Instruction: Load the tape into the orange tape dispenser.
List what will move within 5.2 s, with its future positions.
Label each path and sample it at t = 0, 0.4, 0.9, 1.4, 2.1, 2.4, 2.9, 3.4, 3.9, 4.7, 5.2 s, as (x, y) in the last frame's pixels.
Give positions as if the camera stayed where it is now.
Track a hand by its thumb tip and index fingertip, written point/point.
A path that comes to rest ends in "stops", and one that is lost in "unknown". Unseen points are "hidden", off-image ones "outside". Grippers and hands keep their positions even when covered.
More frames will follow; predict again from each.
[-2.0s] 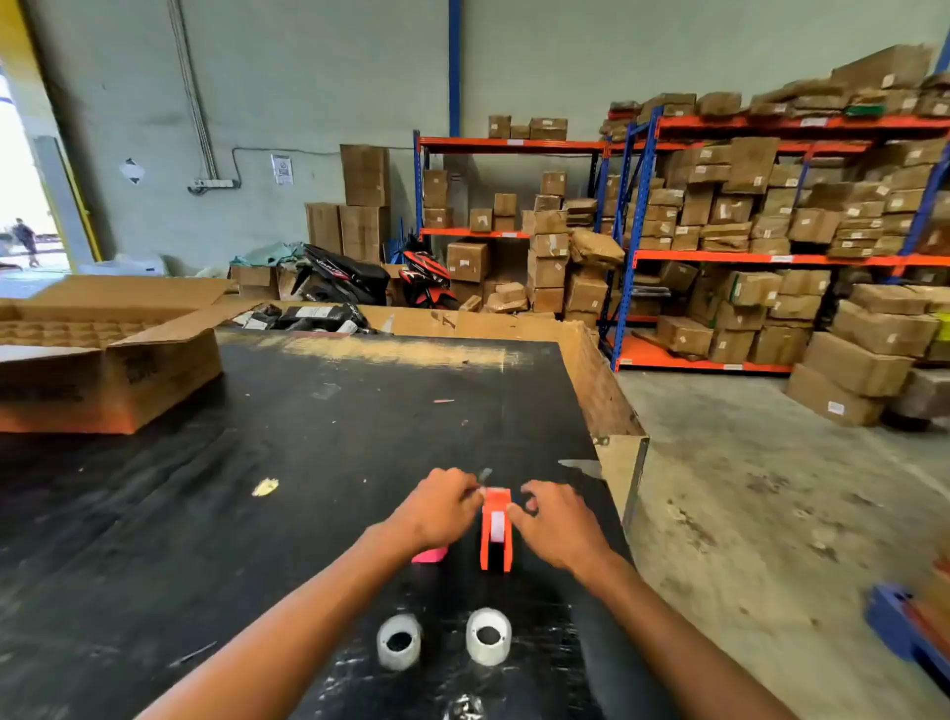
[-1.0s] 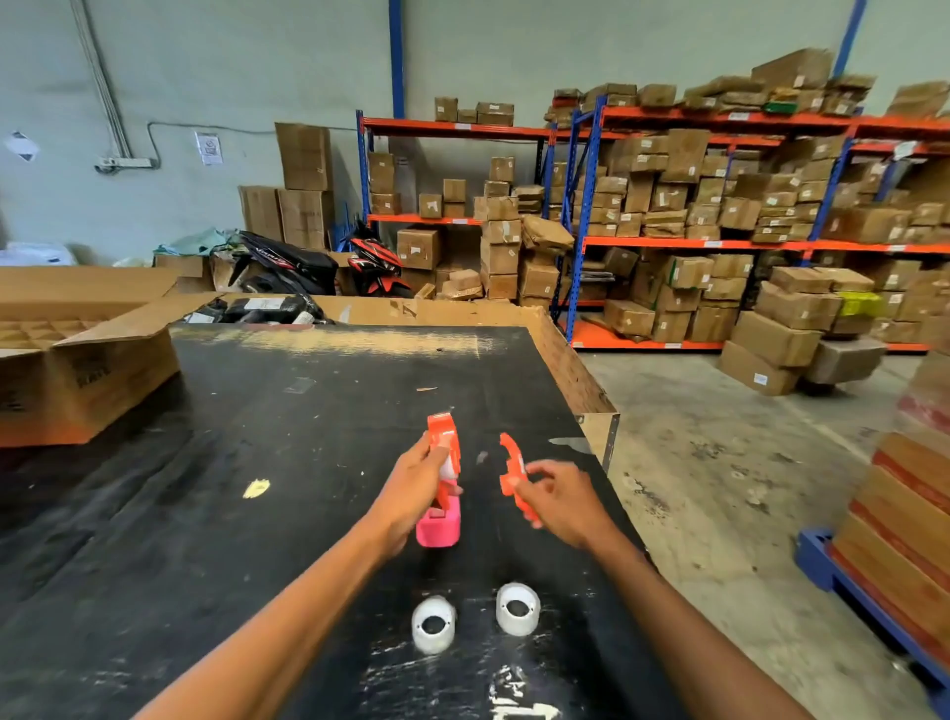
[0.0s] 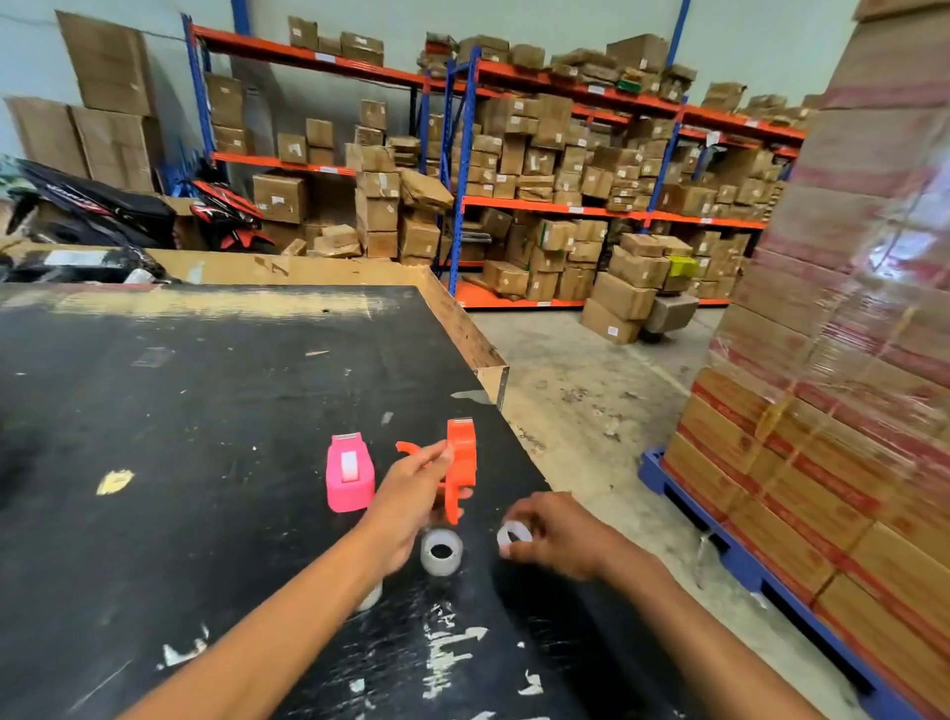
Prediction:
orange tape dispenser body: (459, 465) (401, 471) (367, 460) (378, 454) (340, 467) (339, 467) (318, 472) (328, 464) (348, 450) (356, 414) (367, 432)
orange dispenser side cover: (411, 448) (411, 448) (411, 448) (411, 448) (407, 453) (370, 462) (343, 470) (352, 462) (374, 458) (376, 427) (392, 440)
clear tape roll: (441, 552) (440, 551) (396, 459) (391, 458) (355, 471) (352, 473) (325, 482) (332, 478) (355, 470) (362, 430) (377, 447)
white empty tape core: (514, 536) (514, 564) stops
left hand: (452, 452)/(463, 446) (400, 459)/(402, 451) (365, 451)/(363, 439) (375, 446)/(378, 438) (339, 457)/(343, 443) (332, 463)/(342, 446) (310, 461)/(335, 448) (316, 457)/(342, 440) (337, 449)/(355, 425) (347, 411)/(347, 387) (375, 419)/(376, 396)
right hand: (503, 546)/(503, 536) (430, 571)/(436, 532) (403, 475)/(397, 415) (410, 437)/(402, 415) (394, 463)/(397, 458) (368, 462)/(362, 449) (340, 475)/(328, 460) (350, 477)/(331, 486) (370, 414)/(367, 381) (354, 430)/(351, 406) (379, 376)/(381, 378)

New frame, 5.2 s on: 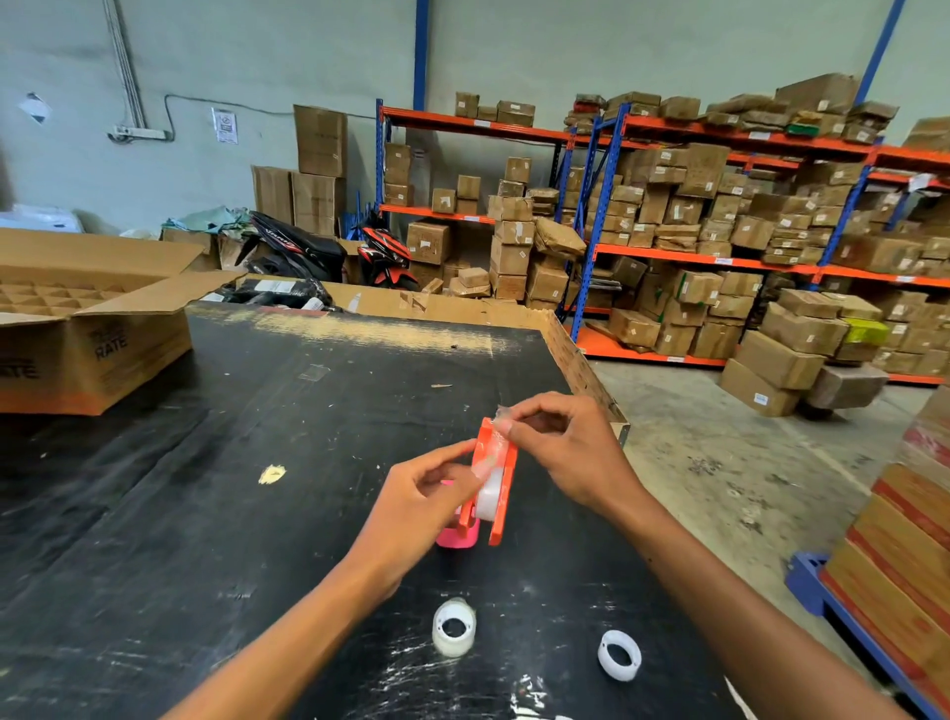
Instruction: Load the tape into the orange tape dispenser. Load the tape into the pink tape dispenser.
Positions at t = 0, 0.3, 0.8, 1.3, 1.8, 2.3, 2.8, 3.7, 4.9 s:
orange tape dispenser body: (481, 475) (486, 482) (485, 490) (523, 491) (533, 505) (522, 512) stops
orange dispenser side cover: (505, 488) (506, 491) (502, 502) (543, 496) (551, 515) (544, 527) stops
clear tape roll: (488, 493) (486, 502) (483, 513) (527, 496) (537, 508) stops
white empty tape core: hidden hidden hidden hidden (458, 501) (458, 501) (458, 501) (474, 489) (510, 646)
small clear plastic spindle: hidden hidden hidden hidden hidden hidden hidden (464, 492) (439, 563)
left hand: (491, 464)/(493, 440) (492, 495)/(487, 445) (486, 513)/(481, 451) (526, 472)/(518, 480) (528, 508)/(540, 519) (478, 485)/(475, 459) (469, 542)/(461, 511) (471, 488)/(478, 506) (433, 561)/(441, 547)
right hand: (499, 422)/(500, 423) (507, 414)/(506, 425) (504, 434)/(502, 436) (550, 453)/(536, 476) (547, 493)/(538, 514) (538, 451)/(526, 466) (461, 510)/(461, 495) (465, 498)/(465, 490) (500, 637)/(506, 630)

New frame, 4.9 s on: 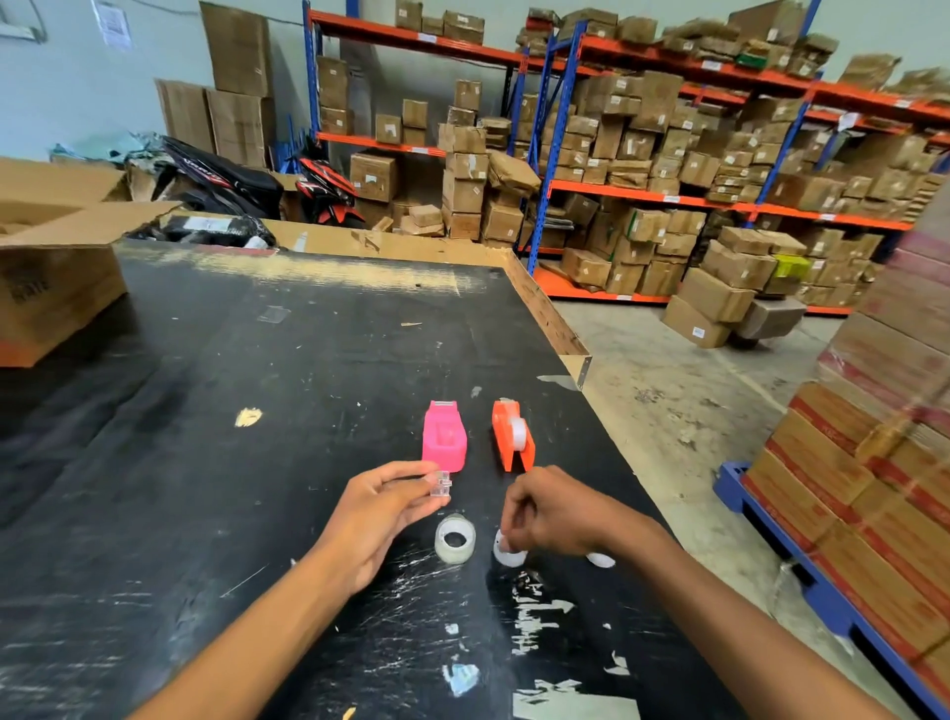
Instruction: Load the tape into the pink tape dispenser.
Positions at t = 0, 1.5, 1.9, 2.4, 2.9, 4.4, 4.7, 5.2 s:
clear tape roll: (454, 539) (470, 422) (461, 422) (455, 413) (450, 416) (445, 429) stops
small clear plastic spindle: (439, 484) (466, 422) (461, 422) hidden hidden hidden hidden hidden
left hand: (434, 482)/(440, 470) (459, 423)/(477, 412) (478, 419)/(475, 425) (469, 422)/(467, 420) (458, 447)/(449, 421) (459, 448)/(439, 418) (456, 450)/(433, 417) (447, 422)/(437, 426)
right hand: (501, 542)/(506, 536) (467, 441)/(474, 374) (461, 444)/(469, 374) (452, 392)/(464, 381) (451, 409)/(459, 387) (443, 414)/(446, 420) (438, 425)/(439, 423) (432, 392)/(436, 397)

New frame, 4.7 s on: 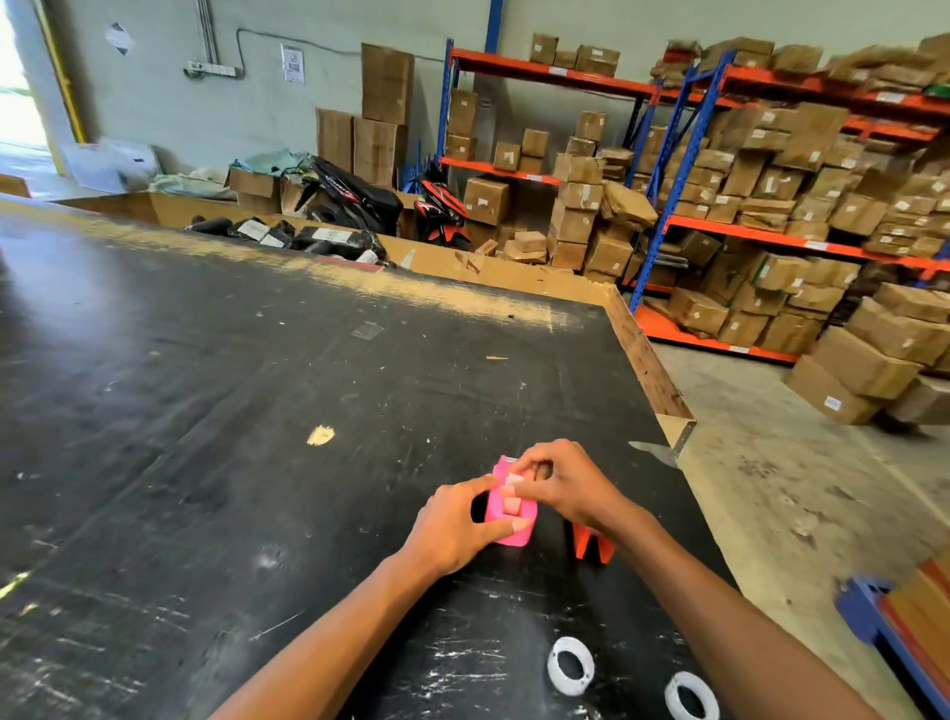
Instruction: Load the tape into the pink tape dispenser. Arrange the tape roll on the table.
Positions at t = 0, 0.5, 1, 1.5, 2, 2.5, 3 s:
white empty tape core: (690, 698) (690, 698) (690, 698) (690, 698) (690, 698) (685, 699) (462, 532)
white empty tape core: (570, 665) (570, 665) (570, 665) (570, 665) (570, 665) (566, 665) (380, 511)
left hand: (521, 523)/(502, 474) (516, 487)/(505, 485) (520, 484)/(503, 489) (516, 491)/(505, 487) (532, 506)/(529, 482) (597, 710)/(578, 676) (390, 524)/(398, 486)
right hand: (506, 487)/(508, 485) (506, 445)/(509, 451) (510, 460)/(510, 462) (518, 443)/(519, 454) (635, 525)/(632, 545) outside/(687, 696) (451, 549)/(457, 521)

